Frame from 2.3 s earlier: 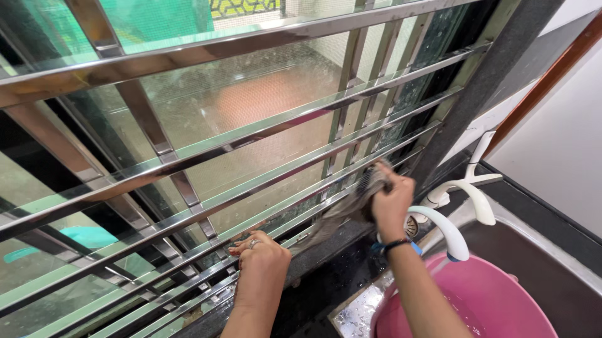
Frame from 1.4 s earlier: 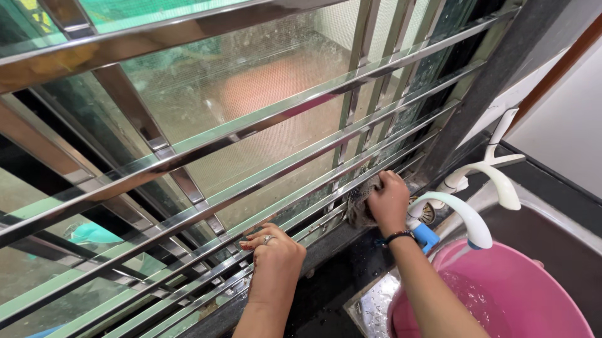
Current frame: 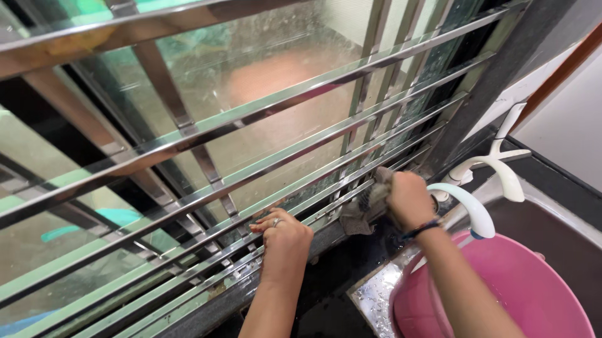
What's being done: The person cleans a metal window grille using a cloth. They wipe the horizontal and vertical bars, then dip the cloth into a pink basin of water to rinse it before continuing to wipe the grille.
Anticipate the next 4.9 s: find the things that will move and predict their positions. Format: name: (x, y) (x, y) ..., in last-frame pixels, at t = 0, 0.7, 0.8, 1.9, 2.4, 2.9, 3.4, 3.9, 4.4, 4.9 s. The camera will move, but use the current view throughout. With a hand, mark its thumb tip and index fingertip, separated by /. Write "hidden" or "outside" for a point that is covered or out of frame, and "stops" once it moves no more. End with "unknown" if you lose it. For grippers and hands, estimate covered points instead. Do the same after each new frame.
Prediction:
grey-brown cleaning cloth: (369, 205) (356, 186) (358, 186) (343, 203) (335, 205) (338, 199) (337, 197) (340, 204) (263, 254) (260, 252)
left hand: (270, 226)/(263, 206) (268, 226)/(265, 207) (270, 225)/(265, 207) (272, 219)/(267, 204) (274, 219)/(268, 203) (269, 219)/(267, 204) (270, 220)/(263, 206) (278, 220)/(274, 198) (181, 309)/(183, 273) (161, 287)/(159, 263)
right hand: (390, 189)/(392, 183) (351, 182)/(365, 171) (350, 187)/(367, 174) (338, 197)/(354, 182) (332, 191)/(346, 178) (342, 201)/(348, 182) (332, 190)/(343, 181) (339, 204)/(351, 189) (264, 231)/(277, 212) (263, 239)/(262, 216)

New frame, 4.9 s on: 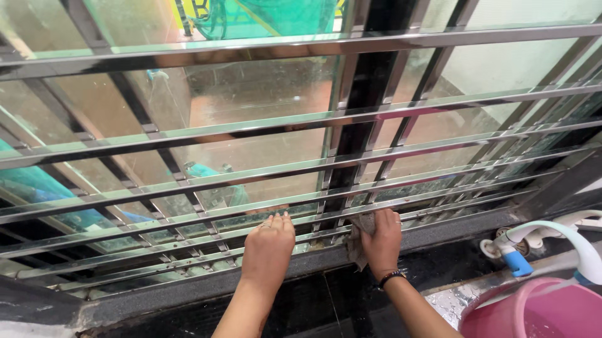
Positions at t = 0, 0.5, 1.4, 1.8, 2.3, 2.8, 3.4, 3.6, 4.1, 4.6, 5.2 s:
grey-brown cleaning cloth: (358, 236) (365, 237) (337, 244) (326, 259) (305, 249) (395, 250) (392, 226) (375, 232) (333, 230) (305, 256) (259, 273)
left hand: (281, 233)/(284, 213) (279, 232)/(283, 211) (282, 230)/(283, 213) (279, 232)/(282, 216) (280, 232)/(281, 212) (276, 239)/(281, 213) (261, 239)/(266, 217) (259, 243)/(264, 219) (210, 293)/(212, 267) (171, 273)/(168, 249) (171, 308)/(175, 287)
right hand: (363, 226)/(371, 205) (369, 233)/(372, 216) (348, 230)/(348, 214) (335, 245)/(342, 230) (307, 237)/(322, 220) (416, 244)/(413, 217) (402, 228)/(394, 206) (387, 232)/(376, 212) (348, 239)/(334, 221) (324, 240)/(306, 224) (254, 254)/(235, 236)

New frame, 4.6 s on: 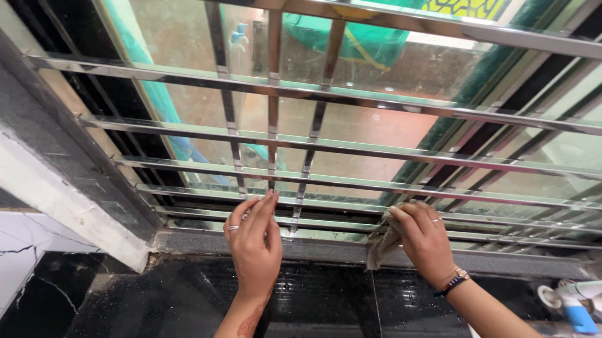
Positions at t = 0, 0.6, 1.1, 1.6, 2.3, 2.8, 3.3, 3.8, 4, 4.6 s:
grey-brown cleaning cloth: (384, 238) (342, 240) (303, 240) (323, 236) (288, 220) (244, 231) (204, 247) (111, 200) (115, 218) (169, 256)
left hand: (272, 217)/(276, 194) (263, 248)/(270, 231) (313, 259)/(290, 225) (308, 256)/(305, 232) (214, 244)/(210, 232) (177, 239)/(175, 228) (138, 246)/(139, 235) (93, 263)/(92, 255) (84, 261)/(87, 253) (73, 273)/(75, 264)
right hand: (404, 229)/(394, 207) (338, 223)/(328, 201) (308, 237)/(302, 211) (334, 248)/(336, 225) (304, 227)/(287, 214) (259, 234)/(236, 224) (202, 222)/(178, 206) (125, 197)/(125, 177) (129, 211)/(115, 196) (184, 245)/(183, 230)

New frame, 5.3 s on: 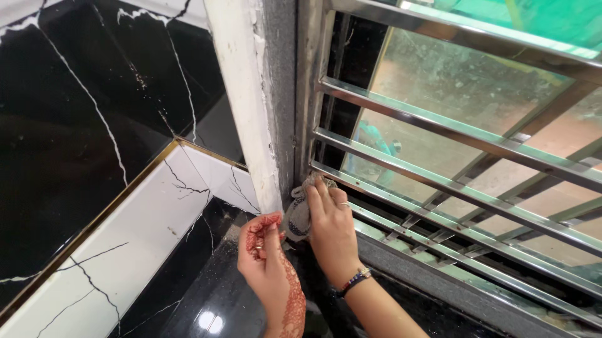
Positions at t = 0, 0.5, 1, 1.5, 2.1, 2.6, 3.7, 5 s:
grey-brown cleaning cloth: (299, 210) (346, 252) (465, 306) (454, 312) outside (460, 321) (358, 239) (428, 261)
left hand: (270, 226)/(273, 218) (309, 238)/(309, 223) (422, 297)/(405, 266) (447, 272)/(442, 259) outside/(491, 304) (413, 261)/(393, 254) (306, 222)/(306, 205) (382, 228)/(381, 203)
right hand: (318, 212)/(314, 186) (360, 254)/(364, 232) (512, 297)/(490, 254) (500, 309)/(469, 271) (561, 271)/(529, 278) (560, 263)/(516, 258) (365, 162)/(361, 131) (472, 218)/(465, 188)

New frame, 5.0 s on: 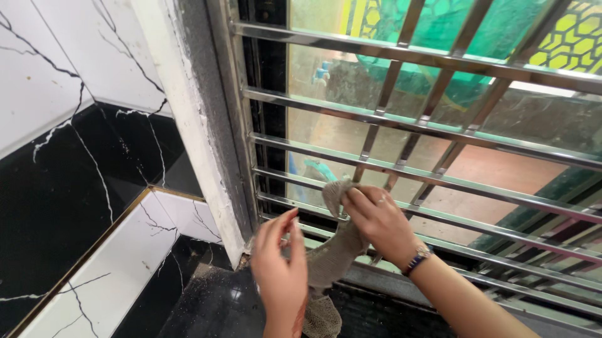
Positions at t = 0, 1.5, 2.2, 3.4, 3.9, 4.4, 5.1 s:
grey-brown cleaning cloth: (334, 249) (358, 230) (351, 284) (377, 231) (388, 198) (386, 226) (369, 250)
left hand: (292, 228)/(292, 212) (358, 204)/(347, 188) (360, 190)/(355, 165) (369, 211)/(362, 205) (386, 195)/(380, 178) (379, 212)/(376, 202) (423, 202)/(419, 185)
right hand: (357, 214)/(346, 194) (375, 181)/(374, 187) (363, 187)/(367, 168) (403, 209)/(407, 203) (396, 191)/(403, 186) (394, 211)/(397, 208) (433, 208)/(444, 183)

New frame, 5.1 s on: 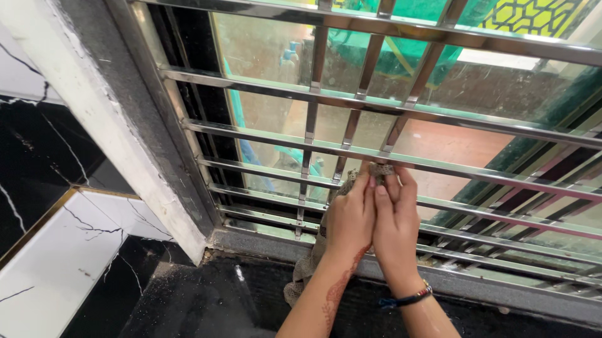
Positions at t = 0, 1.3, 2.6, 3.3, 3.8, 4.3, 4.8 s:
grey-brown cleaning cloth: (322, 235) (444, 243) (447, 253) (472, 261) (472, 257) (473, 254) (481, 259)
left hand: (374, 182)/(371, 165) (446, 207)/(446, 184) (486, 173)/(461, 185) (475, 172)/(455, 180) (469, 170)/(450, 159) (460, 170)/(449, 153) (470, 170)/(452, 154)
right hand: (382, 187)/(392, 161) (466, 212)/(470, 193) (485, 216)/(504, 199) (535, 213)/(543, 210) (512, 198)/(544, 204) (522, 201)/(533, 200) (511, 210)/(520, 205)

